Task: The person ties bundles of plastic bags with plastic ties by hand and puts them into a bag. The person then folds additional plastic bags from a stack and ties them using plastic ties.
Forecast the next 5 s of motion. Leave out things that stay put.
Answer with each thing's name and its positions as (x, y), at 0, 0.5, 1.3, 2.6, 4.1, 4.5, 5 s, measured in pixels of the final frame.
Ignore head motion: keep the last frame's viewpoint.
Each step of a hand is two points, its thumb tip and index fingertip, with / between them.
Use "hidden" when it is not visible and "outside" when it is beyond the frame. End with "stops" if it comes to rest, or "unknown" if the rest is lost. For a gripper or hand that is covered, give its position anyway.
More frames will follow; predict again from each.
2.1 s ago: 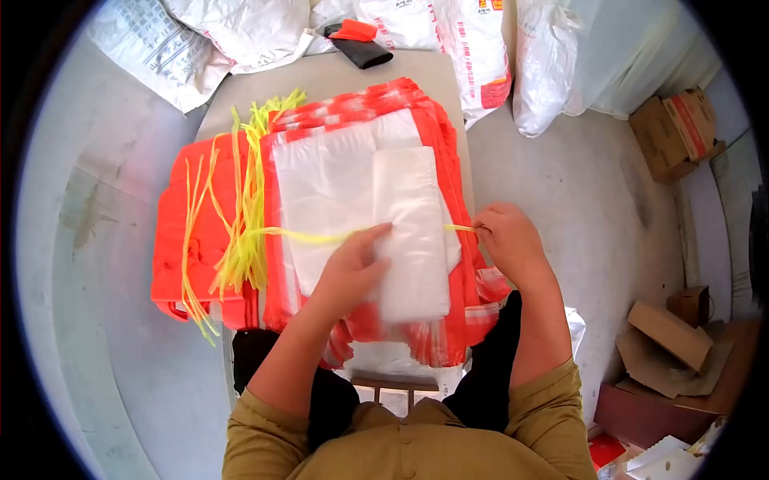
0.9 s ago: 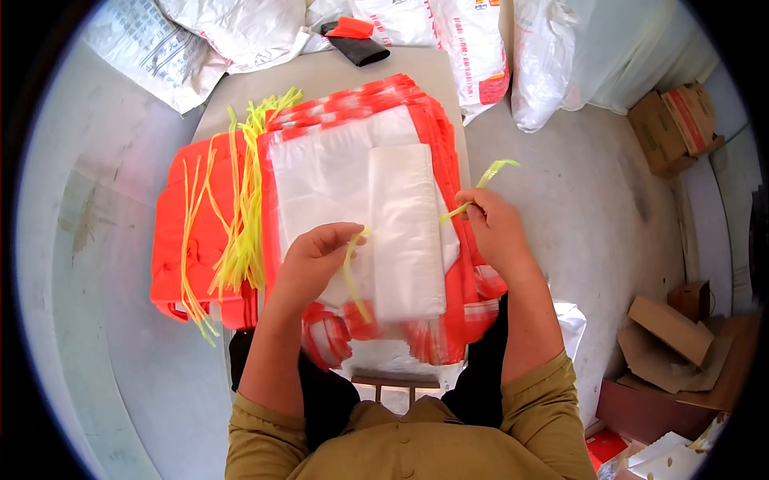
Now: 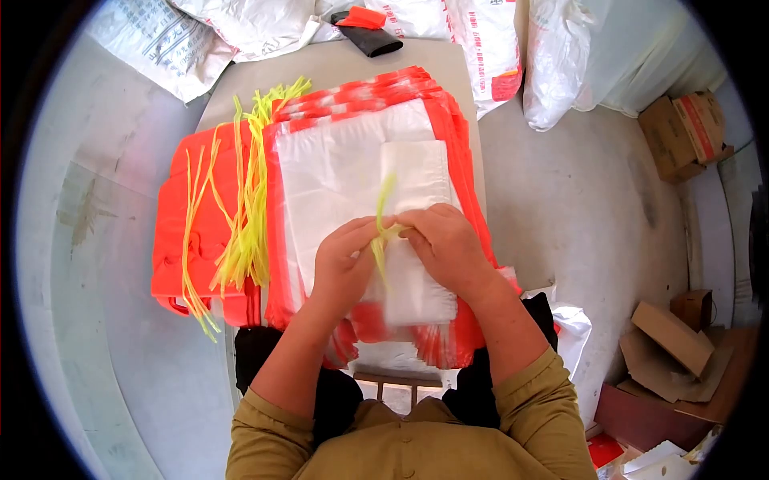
folded bundle of white plastic bags: (417, 233) (419, 231) (417, 232) (417, 231) (437, 234) stops
yellow plastic tie: (387, 233) (457, 210) (390, 245) (393, 235) (413, 234) (403, 234) (412, 240)
left hand: (377, 243)/(391, 224) (374, 232)/(379, 218) (380, 254)/(391, 240) (383, 241)/(384, 233) (396, 246)/(376, 248) (388, 237)/(381, 237) (404, 264)/(414, 250)
right hand: (408, 233)/(407, 222) (461, 196)/(465, 185) (399, 241)/(398, 236) (402, 243)/(401, 231) (448, 227)/(458, 224) (418, 234)/(424, 230) (416, 242)/(416, 232)

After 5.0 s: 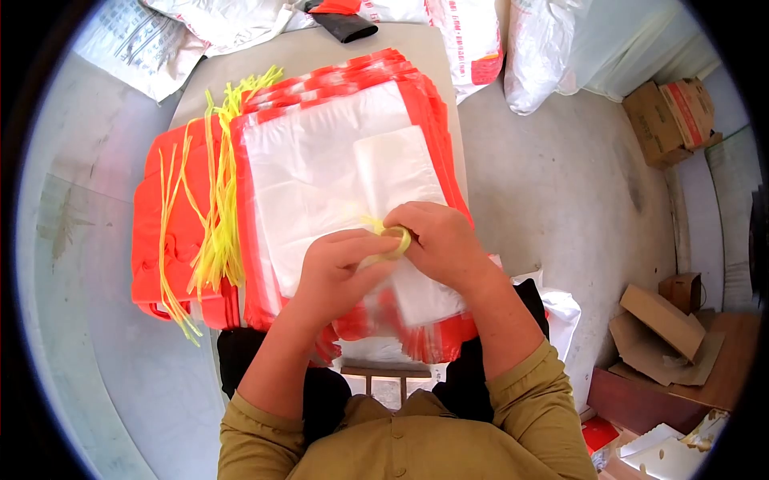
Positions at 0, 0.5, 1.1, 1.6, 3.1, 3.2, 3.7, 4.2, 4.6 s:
folded bundle of white plastic bags: (410, 226) (404, 230) (402, 230) (401, 229) (406, 230) (405, 229) (345, 238) (400, 227) (487, 210)
yellow plastic tie: (388, 232) (388, 231) (382, 231) (384, 231) (391, 231) (389, 229) (342, 230) (398, 219) (483, 205)
left hand: (380, 258)/(390, 242) (374, 244)/(373, 234) (374, 242)/(371, 237) (372, 241)/(369, 235) (382, 266)/(385, 247) (379, 262)/(378, 239) (331, 246)/(331, 219) (354, 258)/(334, 198) (364, 257)/(347, 206)
right hand: (392, 233)/(392, 223) (386, 240)/(385, 230) (393, 230)/(376, 218) (393, 233)/(378, 205) (434, 222)/(438, 180) (434, 221)/(433, 180) (388, 246)/(386, 195) (422, 240)/(415, 178) (510, 228)/(503, 181)

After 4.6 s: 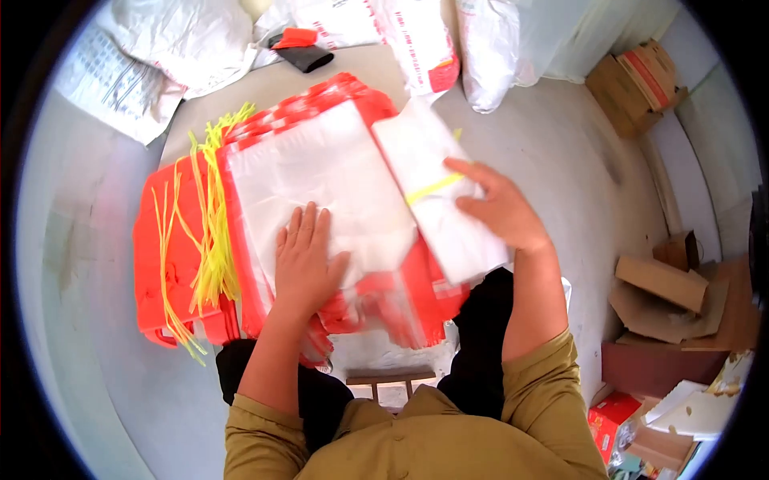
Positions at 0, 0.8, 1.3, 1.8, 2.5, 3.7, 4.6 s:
folded bundle of white plastic bags: (437, 191) (531, 349) (523, 331) (523, 330) (539, 333) stops
yellow plastic tie: (434, 187) (522, 354) (520, 330) (518, 333) hidden hidden hidden
left hand: (340, 253)/(321, 211) (327, 243)/(322, 210) (327, 246)/(321, 210) (326, 245)/(321, 210) (400, 324)/(376, 212) unknown
right hand: (462, 203)/(447, 164) (525, 364)/(531, 346) (524, 348)/(533, 334) (504, 359)/(509, 338) (525, 316)/(542, 297) (445, 331)/(453, 304) (447, 331)/(453, 303)

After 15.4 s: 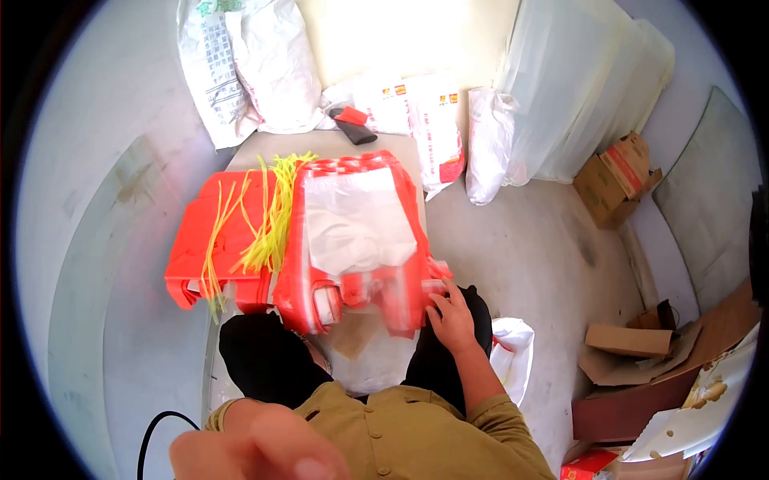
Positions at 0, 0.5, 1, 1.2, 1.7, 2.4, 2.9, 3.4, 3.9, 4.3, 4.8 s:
left hand: outside (177, 409)/(173, 321) (339, 239)/(336, 229) (347, 251)/(347, 235) (346, 261)/(346, 237) (350, 258)/(351, 232) (344, 268)/(344, 258) (313, 292)/(320, 280) (319, 290)/(322, 280) (319, 290)/(323, 279) (315, 271)/(316, 262)
right hand: (429, 309)/(431, 295) (426, 309)/(429, 295) (431, 307)/(434, 294) (430, 306)/(432, 292) (379, 292)/(376, 263) (371, 268)/(369, 236) (371, 276)/(364, 245) (377, 269)/(368, 239) (397, 284)/(384, 258) (374, 273)/(367, 263) (373, 276)/(370, 270)

